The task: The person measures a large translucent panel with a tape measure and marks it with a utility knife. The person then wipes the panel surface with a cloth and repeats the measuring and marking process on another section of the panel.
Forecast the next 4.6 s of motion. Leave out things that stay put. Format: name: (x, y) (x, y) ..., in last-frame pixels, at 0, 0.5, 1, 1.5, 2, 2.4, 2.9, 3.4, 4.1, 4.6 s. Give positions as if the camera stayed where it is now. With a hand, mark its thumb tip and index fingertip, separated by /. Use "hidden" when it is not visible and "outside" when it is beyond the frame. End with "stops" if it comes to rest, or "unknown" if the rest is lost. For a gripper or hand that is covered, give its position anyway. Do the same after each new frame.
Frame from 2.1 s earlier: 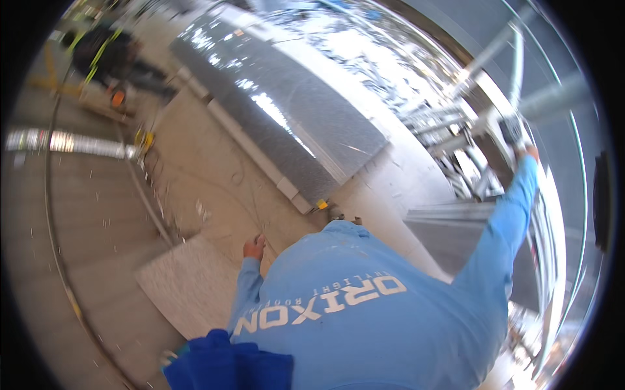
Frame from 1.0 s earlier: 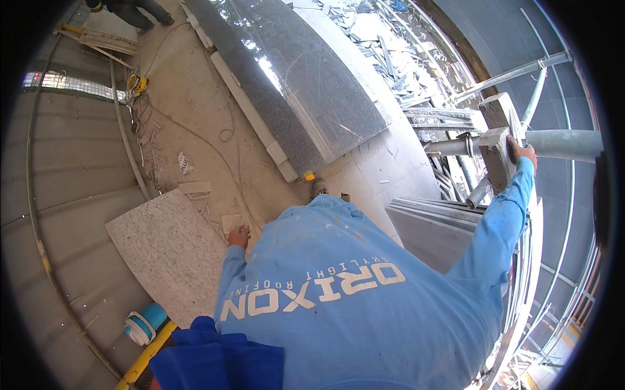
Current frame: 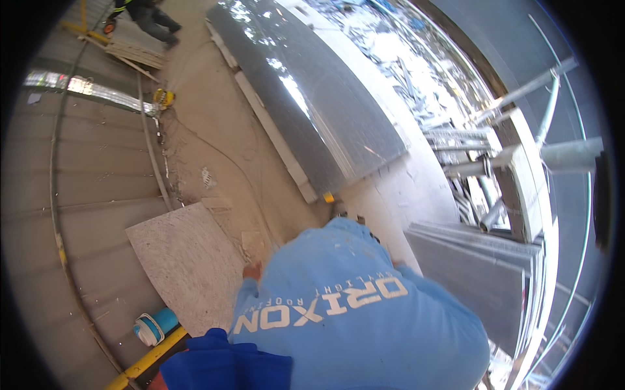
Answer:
black tape measure with green blade: (428, 190) (389, 204) (299, 214) (290, 214) (289, 217) (293, 221) stops
long thin pointed marking knife: (441, 167) (397, 187) (292, 192) (289, 191) (290, 195) (291, 194) (296, 189) (300, 190) (291, 192) (294, 189)
left hand: (260, 262)/(258, 265) (260, 231)/(256, 230) (291, 209)/(306, 210) (274, 204)/(291, 199) (271, 203)/(291, 197) (275, 206)/(297, 203) (279, 204)/(300, 202) (277, 202)/(297, 201) (275, 206)/(296, 204) (281, 204)/(300, 201)
right hand: (382, 261)/(387, 261) (386, 191)/(394, 195) (292, 215)/(298, 187) (301, 224)/(296, 194) (306, 218)/(302, 204) (304, 215)/(304, 207) (306, 210)/(307, 202) (304, 208)/(309, 205) (303, 213)/(304, 207) (303, 214)/(307, 205)

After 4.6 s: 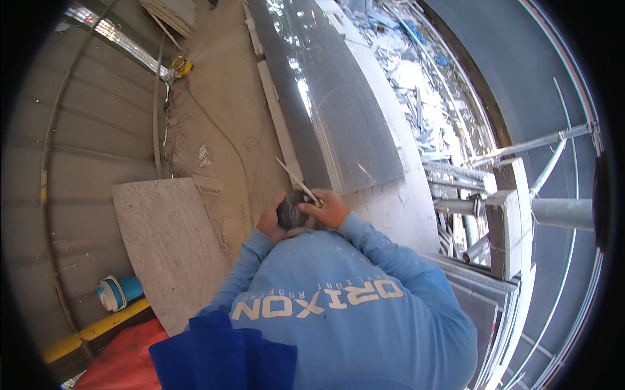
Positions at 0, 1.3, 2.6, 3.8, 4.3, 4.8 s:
black tape measure with green blade: (292, 211) (279, 198) (227, 106) (344, 25) outside outside
long thin pointed marking knife: (298, 181) (289, 171) (292, 100) (357, 20) (473, 45) (413, 36)
left hand: (281, 193)/(300, 195) (265, 184)/(284, 185) (226, 90)/(241, 99) (343, 27)/(347, 28) (353, 9)/(352, 16) (373, 1)/(371, 6)
right hand: (302, 208)/(306, 200) (286, 194)/(292, 188) (273, 110)/(289, 115) (351, 21)/(354, 29) (455, 34)/(460, 47) (416, 32)/(405, 38)

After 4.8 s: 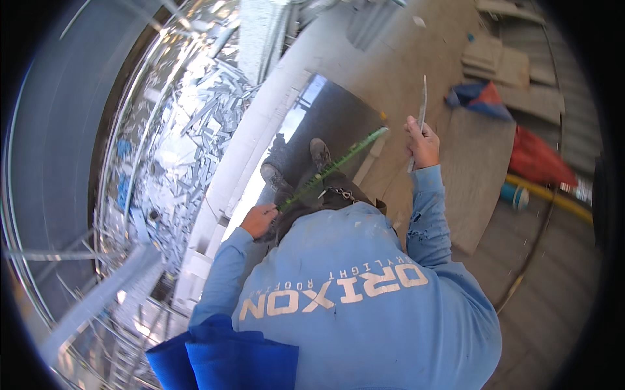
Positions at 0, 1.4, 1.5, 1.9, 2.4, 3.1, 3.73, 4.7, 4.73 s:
black tape measure with green blade: (268, 228) (331, 101) (336, 103) (334, 100) (336, 99) (296, 82) stops
long thin pointed marking knife: (421, 119) (335, 155) (329, 155) (307, 151) (305, 150) (321, 130) (321, 94) (315, 86) (315, 85)
left hand: (274, 212)/(273, 209) (343, 99)/(337, 99) (347, 101)/(343, 101) (345, 99)/(340, 99) (346, 99)/(341, 101) (308, 78)/(301, 78) stops
right hand: (410, 119)/(407, 125) (340, 156)/(329, 149) (335, 155)/(324, 149) (312, 152)/(300, 148) (308, 150)/(298, 151) (322, 135)/(323, 133) (322, 98)/(323, 99) (313, 98)/(316, 91) (313, 97)/(316, 90)

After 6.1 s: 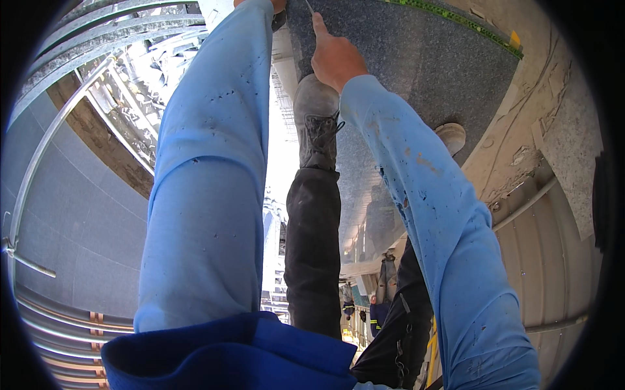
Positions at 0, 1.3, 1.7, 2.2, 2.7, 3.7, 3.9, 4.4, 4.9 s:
black tape measure with green blade: (278, 19) (280, 16) (280, 17) (282, 15) (278, 19) (273, 56) (317, 153) (333, 363) (365, 328)
long thin pointed marking knife: (311, 10) (306, 6) (306, 7) (309, 9) (311, 12) (476, 214) (467, 268) (533, 250) (459, 275)
left hand: outside outside outside outside outside (285, 32)/(290, 30) (339, 128)/(338, 123) (345, 360)/(338, 351) (357, 330)/(355, 322)
right hand: (324, 53)/(321, 17) (312, 39)/(315, 11) (302, 42)/(314, 18) (302, 56)/(299, 35) (331, 47)/(324, 21) (472, 229)/(473, 203) (465, 272)/(470, 255) (530, 246)/(530, 241) (530, 244)/(536, 243)

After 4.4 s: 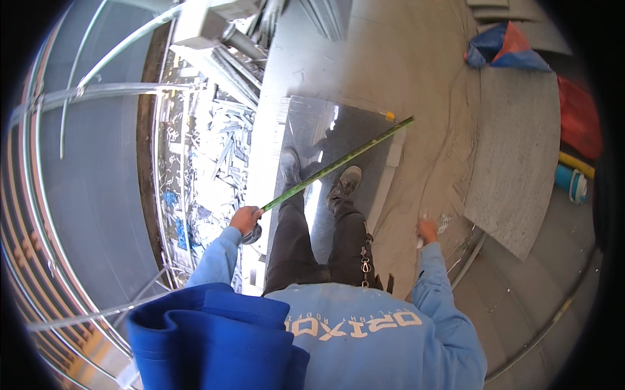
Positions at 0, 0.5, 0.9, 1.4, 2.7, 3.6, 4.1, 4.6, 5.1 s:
black tape measure with green blade: (252, 232) (282, 299) (324, 332) (384, 321) (337, 378) (269, 385) (251, 369) (259, 368) (260, 360)
long thin pointed marking knife: (423, 226) (358, 246) (305, 259) (250, 269) (253, 340) (255, 356) hidden hidden hidden
left hand: (262, 212)/(258, 218) (274, 291)/(275, 289) (314, 334)/(318, 332) (379, 326)/(381, 324) (331, 378)/(335, 377) (263, 382)/(266, 382) (249, 365)/(250, 364) (251, 360)/(252, 359) (258, 356)/(257, 355)
right hand: (416, 221)/(416, 220) (404, 206)/(400, 196) (320, 204)/(314, 198) (254, 272)/(250, 268) (256, 342)/(248, 337) (258, 359)/(255, 354) (294, 359)/(296, 355) (304, 376)/(305, 373) (298, 377)/(299, 375)

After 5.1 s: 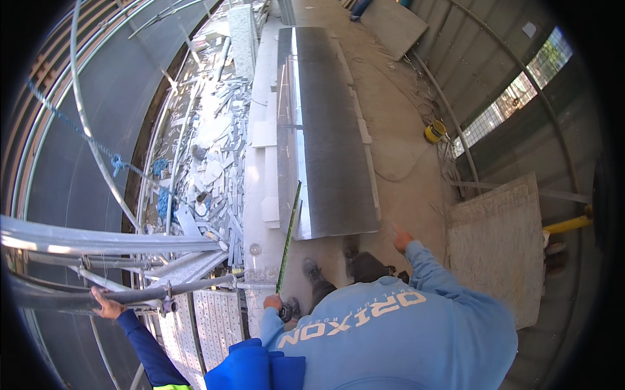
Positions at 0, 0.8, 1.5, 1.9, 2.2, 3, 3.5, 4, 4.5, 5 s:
black tape measure with green blade: (284, 313) (293, 264) (276, 253) (280, 249) (281, 243) stops
long thin pointed marking knife: hidden (408, 263) (378, 258) (377, 253) (350, 248) (296, 231) stops
left hand: (279, 293)/(276, 296) (302, 249)/(295, 254) (285, 244)/(279, 247) (286, 241)/(282, 244) (287, 236)/(283, 238) stops
right hand: (398, 245)/(395, 232) (407, 267)/(406, 267) (379, 265)/(379, 256) (379, 259)/(377, 250) (354, 253)/(351, 244) (299, 240)/(299, 233) stops

